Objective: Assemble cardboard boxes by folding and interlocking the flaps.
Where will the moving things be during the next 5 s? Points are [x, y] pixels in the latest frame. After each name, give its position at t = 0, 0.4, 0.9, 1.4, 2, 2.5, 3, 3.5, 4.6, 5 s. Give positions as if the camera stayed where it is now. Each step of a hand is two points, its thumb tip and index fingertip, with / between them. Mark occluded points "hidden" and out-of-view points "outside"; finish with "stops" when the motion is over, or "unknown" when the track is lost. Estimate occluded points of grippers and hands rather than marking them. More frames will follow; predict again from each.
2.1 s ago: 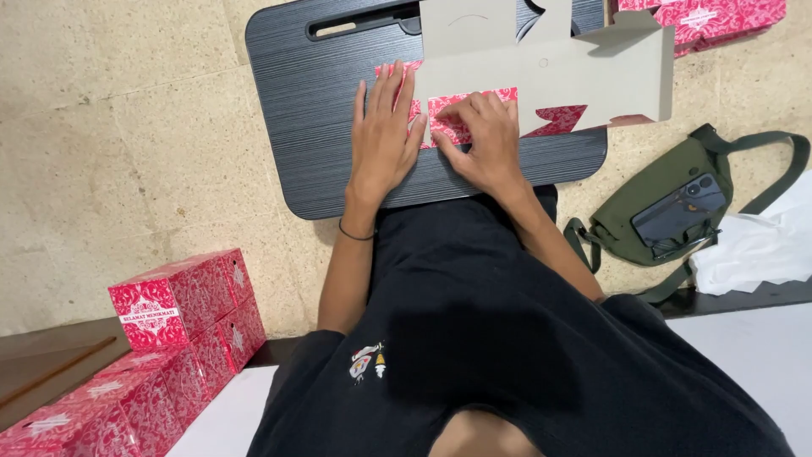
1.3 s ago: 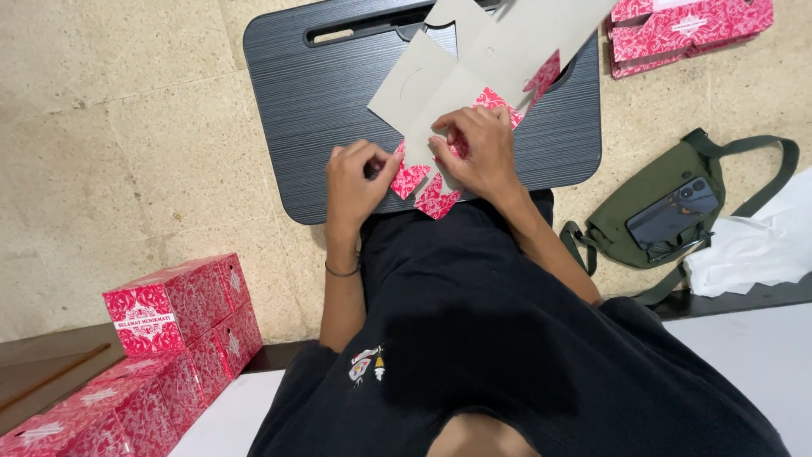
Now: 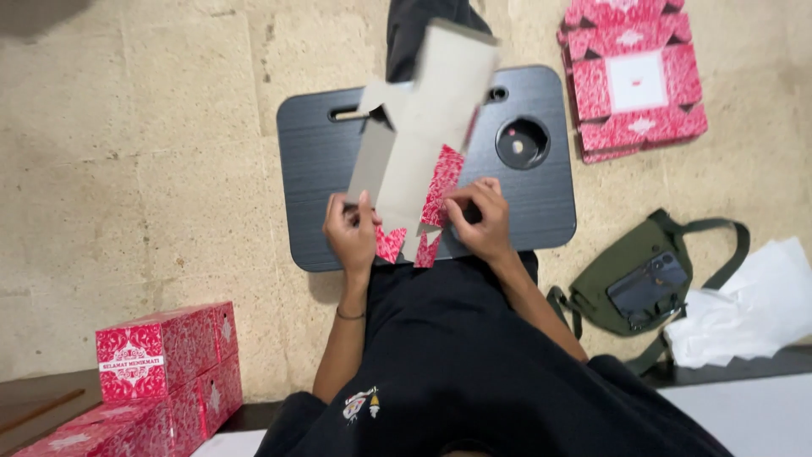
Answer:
pink patterned cardboard box: [421, 146] [366, 154] [370, 138] [367, 132] [377, 163] [387, 176] [398, 177] stops
left hand: [362, 194]/[365, 204] [376, 208]/[374, 205] [374, 191]/[383, 192] [381, 198]/[380, 193] [392, 205]/[384, 199] [403, 200]/[387, 175] [409, 188]/[393, 161] [416, 185]/[388, 157] [431, 191]/[414, 154] [432, 193]/[414, 155]
right hand: [444, 199]/[445, 198] [461, 206]/[459, 205] [410, 257]/[407, 254] [439, 201]/[437, 199] [472, 197]/[480, 202] [485, 187]/[506, 161] [493, 176]/[523, 155] [450, 186]/[458, 172] [432, 199]/[445, 164] [429, 202]/[444, 165]

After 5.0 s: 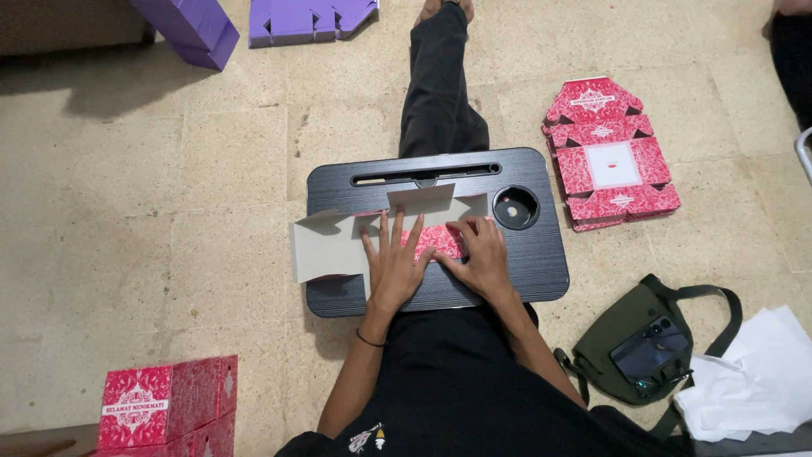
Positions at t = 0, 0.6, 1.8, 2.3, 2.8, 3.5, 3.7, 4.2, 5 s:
pink patterned cardboard box: [406, 235] [407, 235] [405, 238] [404, 234] [401, 236] [397, 239] [396, 242] [411, 237] [426, 236]
left hand: [437, 248]/[423, 217] [433, 253]/[423, 220] [426, 259]/[412, 241] [405, 306]/[401, 252] [403, 310]/[397, 263] [400, 312]/[392, 277] [393, 317]/[389, 282] [404, 315]/[406, 277] [434, 286]/[440, 273]
right hand: [434, 257]/[448, 226] [440, 255]/[448, 230] [431, 258]/[444, 223] [443, 254]/[444, 226] [447, 254]/[445, 247] [453, 257]/[445, 246] [452, 256]/[444, 251] [463, 252]/[455, 251] [463, 256]/[451, 248]

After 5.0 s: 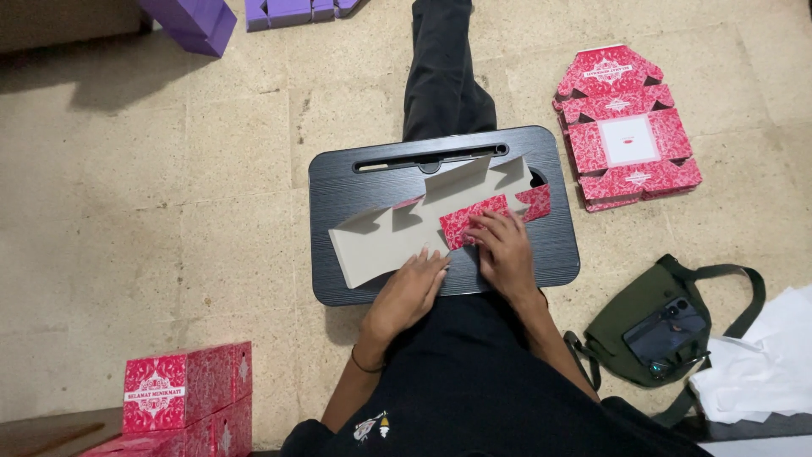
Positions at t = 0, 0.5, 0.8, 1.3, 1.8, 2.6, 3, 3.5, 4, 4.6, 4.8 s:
left hand: [447, 275]/[453, 260] [422, 256]/[437, 245] [417, 251]/[412, 239] [420, 250]/[417, 246] [425, 252]/[421, 227] [426, 253]/[415, 227] [421, 254]/[420, 226] [426, 259]/[421, 229] [423, 257]/[421, 229] [413, 261]/[419, 232] [422, 257]/[416, 228]
right hand: [476, 242]/[464, 234] [439, 259]/[436, 253] [436, 260]/[440, 256] [433, 259]/[436, 252] [430, 258]/[434, 251] [422, 261]/[434, 251] [432, 259]/[434, 247] [429, 265]/[431, 246] [429, 264]/[433, 248] stops

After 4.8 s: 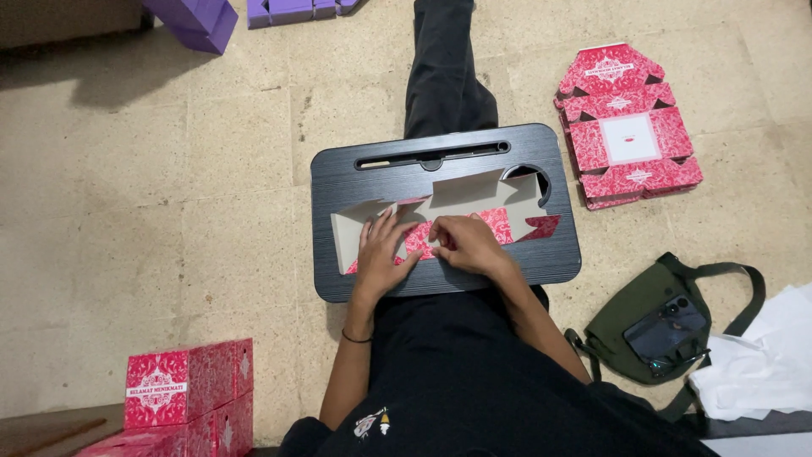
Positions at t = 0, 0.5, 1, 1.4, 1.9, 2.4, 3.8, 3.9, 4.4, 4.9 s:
pink patterned cardboard box: [444, 213] [444, 216] [443, 215] [443, 215] [443, 217] [447, 222] [410, 230] [410, 230] [411, 234] [414, 238]
left hand: [424, 254]/[418, 225] [431, 250]/[420, 223] [427, 252]/[421, 224] [427, 250]/[423, 223] [420, 253]/[420, 248] [452, 268]/[441, 234] [414, 253]/[415, 241] [417, 255]/[418, 242] stops
right hand: [435, 256]/[435, 242] [421, 262]/[432, 243] [435, 259]/[435, 246] [448, 259]/[442, 252] [553, 234]/[562, 214] [556, 231]/[548, 226] [475, 240]/[475, 237] [475, 238]/[475, 235] [476, 241]/[477, 235] [471, 247]/[471, 240]

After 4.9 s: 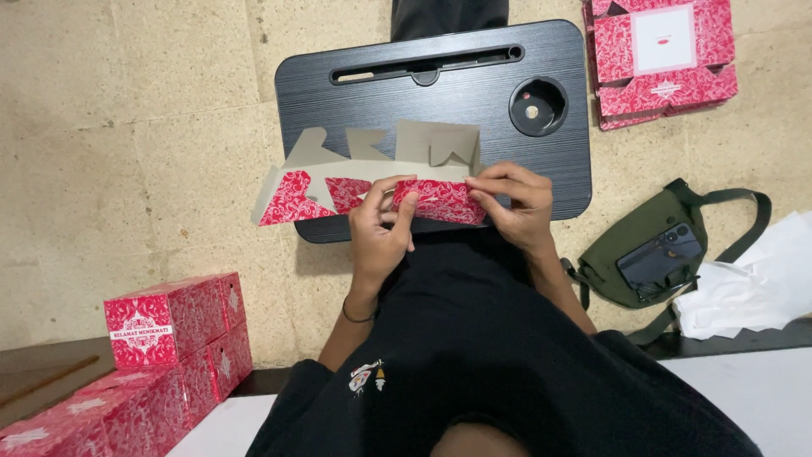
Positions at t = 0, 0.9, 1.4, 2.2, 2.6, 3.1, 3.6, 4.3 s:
pink patterned cardboard box: [400, 178] [404, 181] [407, 190] [422, 191] [427, 190] [429, 191] [417, 192] [435, 206]
left hand: [410, 197]/[410, 182] [365, 193]/[339, 165] [396, 198]/[372, 167] [405, 196]/[407, 176] [434, 222]/[421, 182] [424, 236]/[424, 176] [383, 212]/[368, 171] [397, 223]/[397, 179]
right hand: [467, 188]/[468, 180] [481, 178]/[478, 172] [469, 180]/[467, 174] [465, 185]/[460, 181] [461, 186]/[457, 180] [465, 182]/[466, 164] [502, 180]/[505, 168] [465, 228]/[460, 210]

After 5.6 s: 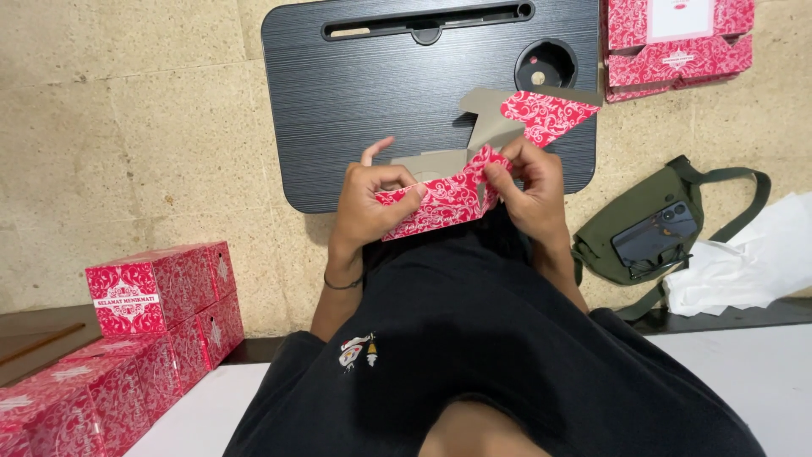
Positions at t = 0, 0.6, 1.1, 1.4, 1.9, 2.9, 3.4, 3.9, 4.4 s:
left hand: [426, 191]/[418, 203] [421, 188]/[413, 201] [427, 193]/[425, 202] [430, 192]/[432, 201] [430, 185]/[442, 174] [369, 154]/[366, 131] [393, 182]/[378, 175] [427, 176]/[416, 151] [434, 183]/[424, 156]
right hand: [485, 163]/[495, 175] [518, 159]/[512, 169] [462, 167]/[481, 156] [447, 179]/[459, 164] [458, 173]/[454, 168] [475, 161]/[476, 161] [479, 157]/[479, 157] [472, 168]/[471, 168] [473, 171]/[471, 168]

